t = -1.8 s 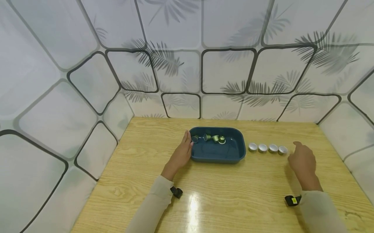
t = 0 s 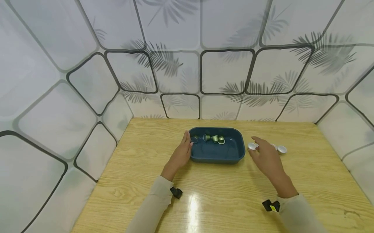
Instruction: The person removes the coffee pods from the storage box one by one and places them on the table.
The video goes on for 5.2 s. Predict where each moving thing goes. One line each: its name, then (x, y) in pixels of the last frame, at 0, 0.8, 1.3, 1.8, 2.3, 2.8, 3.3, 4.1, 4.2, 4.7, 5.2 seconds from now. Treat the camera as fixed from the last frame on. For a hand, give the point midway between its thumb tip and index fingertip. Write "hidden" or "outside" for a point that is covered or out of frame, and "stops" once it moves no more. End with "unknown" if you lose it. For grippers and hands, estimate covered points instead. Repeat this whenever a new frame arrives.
right hand: (250, 143) (236, 144) (231, 144) (227, 143) (224, 141) (222, 140) (221, 141) stops

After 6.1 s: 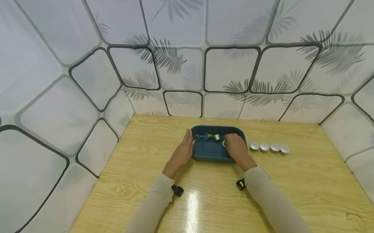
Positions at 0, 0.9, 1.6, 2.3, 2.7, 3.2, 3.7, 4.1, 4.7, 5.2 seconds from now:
green coffee pod with silver lid: (224, 144) (227, 142) (229, 141) (231, 143) (232, 145) (234, 146) (237, 149) (240, 150) (247, 153) (254, 154)
right hand: (228, 144) (226, 144) (226, 139) (228, 143) (231, 145) (234, 146) (238, 149) (240, 151) (247, 154) (254, 154)

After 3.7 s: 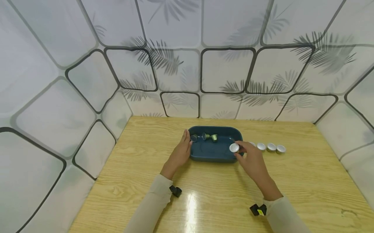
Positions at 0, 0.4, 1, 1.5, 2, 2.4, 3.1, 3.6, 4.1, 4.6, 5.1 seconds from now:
green coffee pod with silver lid: (234, 148) (237, 150) (244, 153) (251, 153) (254, 155) stops
right hand: (235, 149) (237, 151) (243, 153) (251, 154) (254, 156) stops

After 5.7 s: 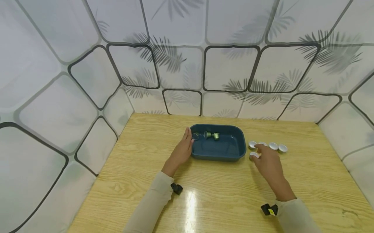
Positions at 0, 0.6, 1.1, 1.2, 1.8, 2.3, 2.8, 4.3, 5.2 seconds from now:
right hand: (253, 151) (243, 143) (235, 141) (234, 141) (226, 140) (220, 140) (216, 142) (214, 138) (214, 142)

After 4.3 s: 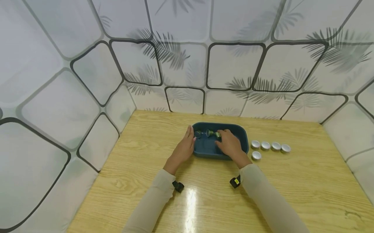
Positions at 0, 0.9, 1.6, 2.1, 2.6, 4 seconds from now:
green coffee pod with silver lid: (218, 135) (218, 139) (219, 142) (219, 142) (218, 142) (222, 141)

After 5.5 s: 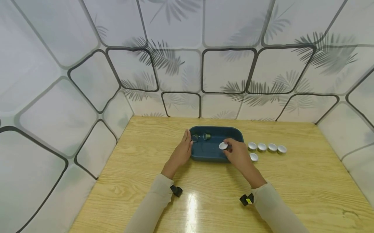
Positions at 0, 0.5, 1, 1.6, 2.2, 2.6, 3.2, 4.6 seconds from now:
green coffee pod with silver lid: (223, 146) (227, 148) (231, 149) (236, 152) (240, 153) (244, 155) (251, 157) (266, 159)
right hand: (223, 146) (226, 149) (231, 150) (235, 152) (240, 153) (244, 155) (250, 157) (264, 158)

